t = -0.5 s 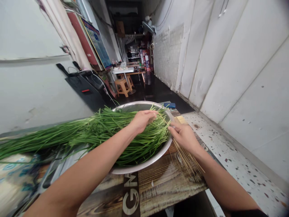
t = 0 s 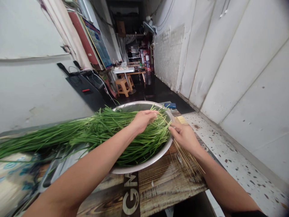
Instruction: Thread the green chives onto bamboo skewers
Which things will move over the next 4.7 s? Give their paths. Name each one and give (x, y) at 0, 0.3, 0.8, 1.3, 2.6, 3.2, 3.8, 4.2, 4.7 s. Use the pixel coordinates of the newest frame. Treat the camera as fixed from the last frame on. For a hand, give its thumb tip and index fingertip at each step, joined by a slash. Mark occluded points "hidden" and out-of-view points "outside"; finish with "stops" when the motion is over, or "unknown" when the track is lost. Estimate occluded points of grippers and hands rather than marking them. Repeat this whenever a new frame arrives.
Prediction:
green chive stalk: (153, 115) (152, 114) (155, 116) (156, 118) (157, 114) (157, 114) (161, 118) hidden hidden
left hand: (157, 115)/(159, 113) (157, 116)/(159, 113) (158, 116)/(160, 113) (158, 121)/(162, 121) (160, 114)/(160, 115) (159, 114)/(160, 114) (163, 120)/(165, 118) (155, 117)/(158, 118) (151, 120)/(151, 122)
right hand: (170, 127)/(166, 129) (170, 127)/(166, 129) (171, 127)/(167, 132) (172, 126)/(170, 117) (171, 127)/(169, 119) (171, 127)/(169, 119) (171, 126)/(170, 114) (171, 127)/(168, 118) (171, 127)/(167, 119)

